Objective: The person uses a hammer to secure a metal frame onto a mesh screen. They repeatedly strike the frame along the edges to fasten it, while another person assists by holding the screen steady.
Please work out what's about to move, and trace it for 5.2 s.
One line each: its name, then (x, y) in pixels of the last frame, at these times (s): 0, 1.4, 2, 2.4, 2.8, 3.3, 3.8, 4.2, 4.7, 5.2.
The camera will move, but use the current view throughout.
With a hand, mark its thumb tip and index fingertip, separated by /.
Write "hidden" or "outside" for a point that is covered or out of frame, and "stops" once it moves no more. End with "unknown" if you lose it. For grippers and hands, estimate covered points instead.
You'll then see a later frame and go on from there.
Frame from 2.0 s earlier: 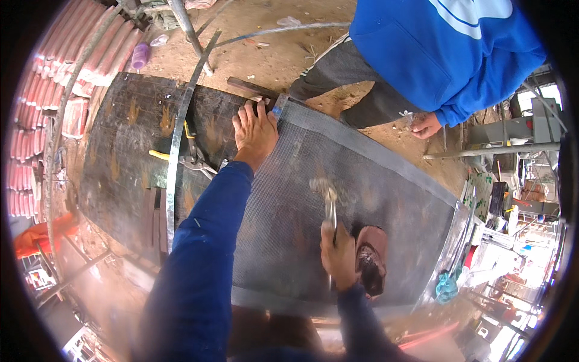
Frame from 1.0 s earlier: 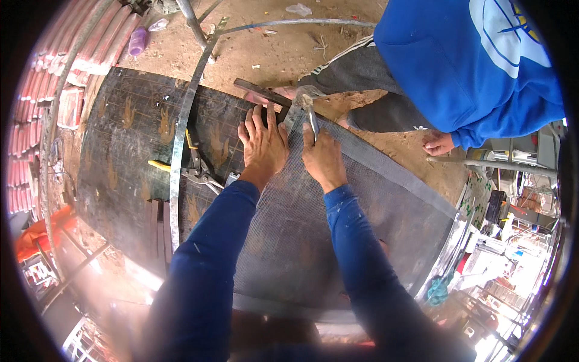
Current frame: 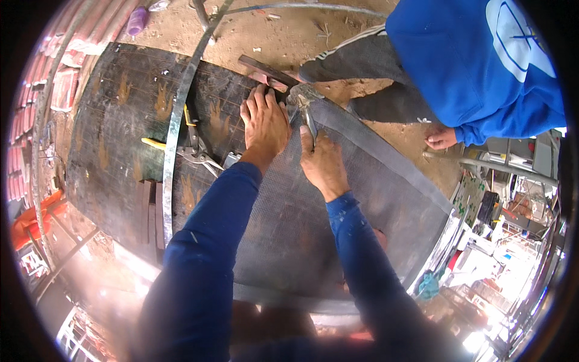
claw hammer: (309, 120) (324, 116) (334, 109) (315, 117) (321, 123) (313, 261) (298, 286) (301, 291) (293, 295) (289, 297)
framed mesh screen: (362, 206) (362, 206) (362, 206) (362, 206) (362, 206) (354, 217) (343, 224) (341, 225) (336, 219) (332, 223)
left hand: (284, 105)/(270, 88) (285, 106)/(278, 92) (283, 107)/(276, 95) (284, 106)/(277, 96) (284, 105)/(278, 94) (298, 75)/(287, 62) (315, 90)/(293, 83) (324, 89)/(297, 82) (318, 85)/(304, 84) (312, 79)/(297, 77)
right hand: (304, 134)/(315, 144) (314, 125)/(321, 140) (314, 121)/(323, 138) (309, 124)/(318, 139) (317, 135)/(322, 153) (307, 270)/(308, 274) (291, 294)/(289, 299) (293, 297)/(288, 305) (286, 301)/(282, 308) (280, 306)/(282, 307)

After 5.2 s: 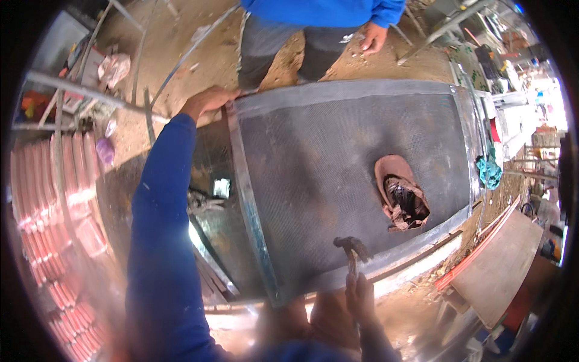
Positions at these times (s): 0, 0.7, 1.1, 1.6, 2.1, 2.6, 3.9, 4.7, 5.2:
claw hammer: (352, 267) (385, 257) (403, 271) (419, 279) (401, 285) (289, 242) (286, 237) (297, 258) (298, 256)
small shiny box: (222, 188) (201, 185) (163, 257) stops
left hand: (239, 90)/(232, 96) (203, 198)/(200, 194) (209, 244)/(190, 237) (254, 235)/(249, 236) (253, 237)/(250, 237) (257, 235)/(254, 235) (268, 256)/(258, 259) (269, 256)/(258, 260) (275, 267)/(261, 265)
right hand: (347, 279)/(352, 279) (379, 277)/(381, 267) (403, 280)/(406, 282) (416, 291)/(419, 291) (397, 296)/(401, 294) (286, 255)/(300, 249) (283, 247)/(297, 241) (293, 269)/(306, 261) (295, 266)/(308, 257)

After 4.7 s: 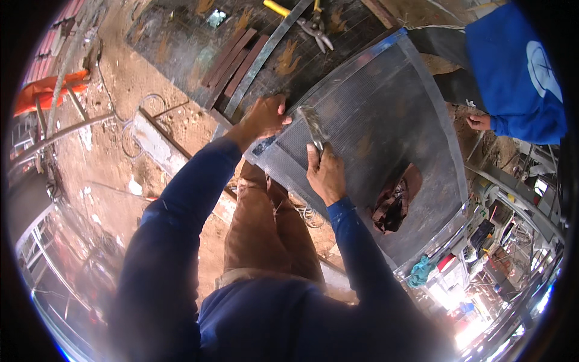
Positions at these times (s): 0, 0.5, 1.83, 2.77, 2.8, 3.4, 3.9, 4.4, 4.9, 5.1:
claw hammer: (318, 142) (315, 144) (305, 131) (280, 203) (278, 201) (274, 200) (329, 130) (342, 82) (377, 56) (380, 54)
left hand: (290, 119)/(279, 110) (282, 131)/(272, 117) (272, 127)/(265, 121) (377, 68)/(388, 51) (376, 67)/(387, 50) (381, 49)/(392, 37) (371, 59)/(393, 43) (374, 54)/(393, 44) (386, 39)/(385, 41) (388, 44)/(379, 41)
right hand: (307, 146)/(318, 153) (306, 146)/(317, 154) (300, 134)/(309, 146) (270, 198)/(278, 199) (268, 197)/(276, 197) (266, 190)/(266, 197) (308, 139)/(324, 133) (326, 95)/(351, 87) (359, 66)/(384, 61) (365, 64)/(386, 59)

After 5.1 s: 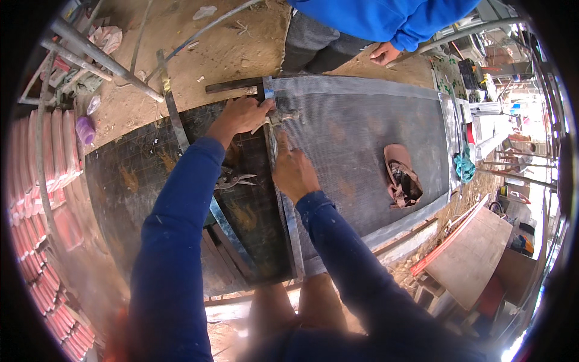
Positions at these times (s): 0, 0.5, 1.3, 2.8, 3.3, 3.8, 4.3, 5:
claw hammer: (279, 136) (273, 132) (291, 137) (286, 144) (331, 197) (341, 294) (365, 307) (434, 237)
left hand: (269, 109)/(260, 109) (267, 149)/(257, 137) (275, 140)/(259, 140) (275, 141)/(260, 141) (274, 137)/(257, 136) (290, 216)/(269, 202) (292, 228)/(273, 220) (238, 276)/(233, 273)
right hand: (282, 160)/(286, 131) (275, 153)/(281, 124) (293, 152)/(297, 129) (285, 158)/(285, 156) (324, 201)/(327, 215) (335, 296)/(338, 300) (355, 306)/(360, 307) (419, 239)/(421, 240)

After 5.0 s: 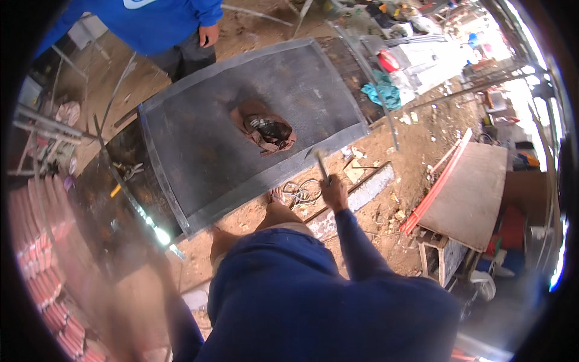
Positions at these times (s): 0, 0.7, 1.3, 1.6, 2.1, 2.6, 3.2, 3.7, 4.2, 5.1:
claw hammer: (322, 168) (321, 103) (317, 102) (318, 108) (323, 111) stops
long shiny metal strip: (373, 80) (373, 80) (373, 80) (373, 80) (373, 80) (373, 80) (373, 80) (375, 70) (407, 83) (338, 102)
left hand: (156, 244)/(154, 243) (240, 289)/(237, 292) (235, 275)/(231, 280) (223, 272)/(222, 275) (192, 225)/(194, 227) (199, 222)/(200, 221) (185, 243)/(184, 243) (246, 257)/(242, 260) (314, 155)/(308, 155) (327, 107)/(330, 111)
right hand: (317, 179)/(324, 180) (325, 112)/(326, 107) (321, 111)/(320, 104) (327, 113)/(328, 106) (342, 182)/(344, 173) (354, 191)/(356, 183) (372, 153)/(374, 151) (375, 122)/(378, 126) (391, 125)/(388, 130) (351, 100)/(339, 106)

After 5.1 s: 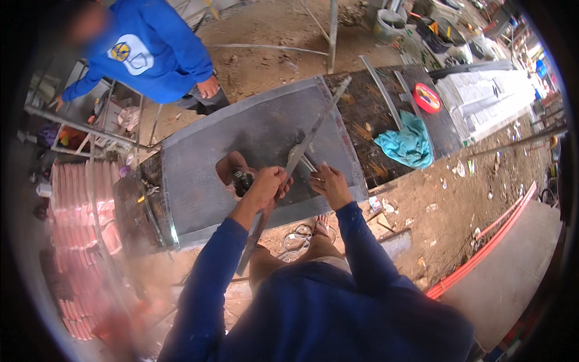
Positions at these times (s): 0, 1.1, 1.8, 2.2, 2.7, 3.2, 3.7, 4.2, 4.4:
long shiny metal strip: (289, 170) (225, 245) (220, 236) (227, 231) (233, 227) (266, 221) (293, 216) stops
left hand: (287, 172)/(291, 177) (158, 258)/(151, 257) (181, 249)/(180, 247) (189, 244)/(185, 243) (194, 247)/(189, 236) (195, 247)/(192, 235) (193, 245)/(191, 236) stops
right hand: (325, 163)/(318, 168) (292, 226)/(293, 223) (285, 222)/(289, 219) (289, 223)/(287, 213) (284, 225)/(278, 217) (295, 218)/(296, 207) (373, 195)/(376, 190) (373, 195)/(373, 192) (369, 197)/(371, 194)

